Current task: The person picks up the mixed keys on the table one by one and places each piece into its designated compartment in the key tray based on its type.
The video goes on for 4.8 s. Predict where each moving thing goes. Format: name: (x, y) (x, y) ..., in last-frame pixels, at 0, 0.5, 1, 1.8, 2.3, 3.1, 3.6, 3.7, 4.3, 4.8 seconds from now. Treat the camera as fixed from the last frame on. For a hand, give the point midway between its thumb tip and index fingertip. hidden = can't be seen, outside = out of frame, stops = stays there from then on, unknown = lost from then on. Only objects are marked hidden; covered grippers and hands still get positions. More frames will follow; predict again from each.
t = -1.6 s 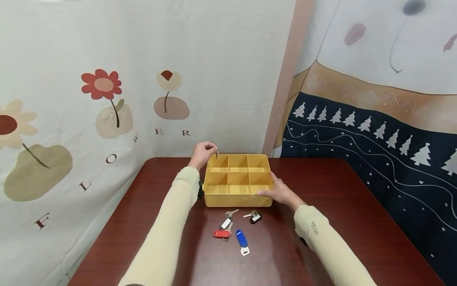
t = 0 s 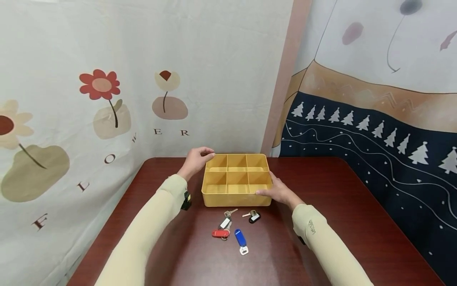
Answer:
key with red tag: (221, 234) (221, 234) (221, 234) (221, 234) (225, 235) (223, 232) (223, 233) (223, 231) (217, 210) (215, 191)
left hand: (208, 154) (210, 167) (214, 189) (217, 224) (219, 235) (220, 238) (217, 238) (215, 236) (212, 210) (208, 186)

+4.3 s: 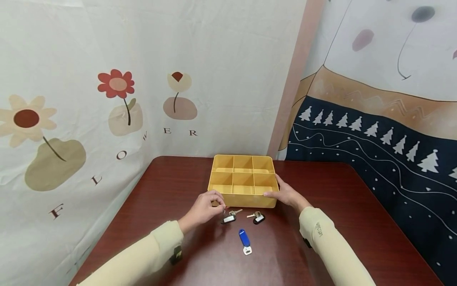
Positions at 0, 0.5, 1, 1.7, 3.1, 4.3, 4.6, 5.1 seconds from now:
key with red tag: (222, 208) (221, 190) (220, 175) (222, 174) (220, 190) stops
left hand: (218, 209) (215, 185) (214, 170) (215, 168) (217, 177) (224, 210) (225, 214) (227, 214)

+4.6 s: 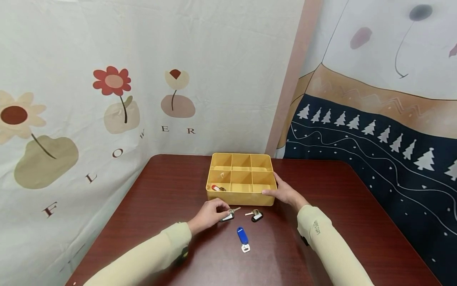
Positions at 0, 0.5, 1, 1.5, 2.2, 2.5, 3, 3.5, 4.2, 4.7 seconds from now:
key with black tag: (228, 216) (230, 215) (232, 216) (230, 221) (234, 210) (234, 204) (236, 191) (237, 178) (237, 175) (241, 190)
left hand: (224, 213) (225, 213) (226, 215) (225, 217) (227, 207) (228, 200) (230, 185) (231, 172) (232, 168) (232, 168)

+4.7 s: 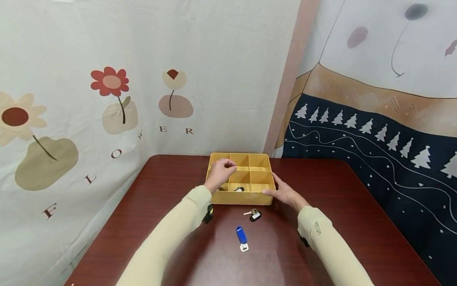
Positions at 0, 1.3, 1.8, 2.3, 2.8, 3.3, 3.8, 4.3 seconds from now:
left hand: (230, 167) (234, 183) (240, 197) (244, 209) (250, 213) (250, 214) (251, 217) (250, 219)

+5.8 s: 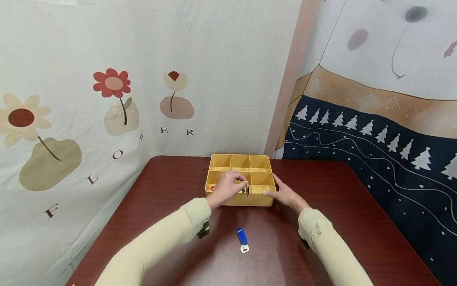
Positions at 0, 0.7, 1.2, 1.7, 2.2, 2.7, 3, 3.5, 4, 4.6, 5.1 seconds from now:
key with black tag: (247, 189) (237, 174) (239, 175) (235, 187) stops
left hand: (241, 183) (231, 169) (233, 170) (234, 169) (231, 168) (225, 167) (220, 168) (214, 173) (208, 179) stops

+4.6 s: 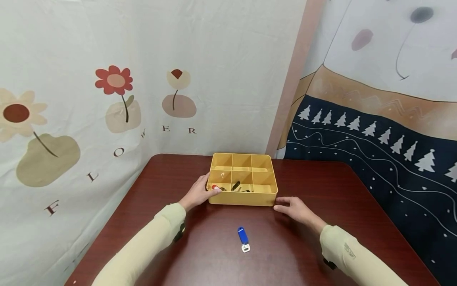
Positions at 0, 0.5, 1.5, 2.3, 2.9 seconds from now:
key with blue tag: (243, 238) (243, 238) (242, 239) (241, 231) (254, 205)
right hand: (269, 204) (250, 224) (238, 250) (240, 235) (246, 198)

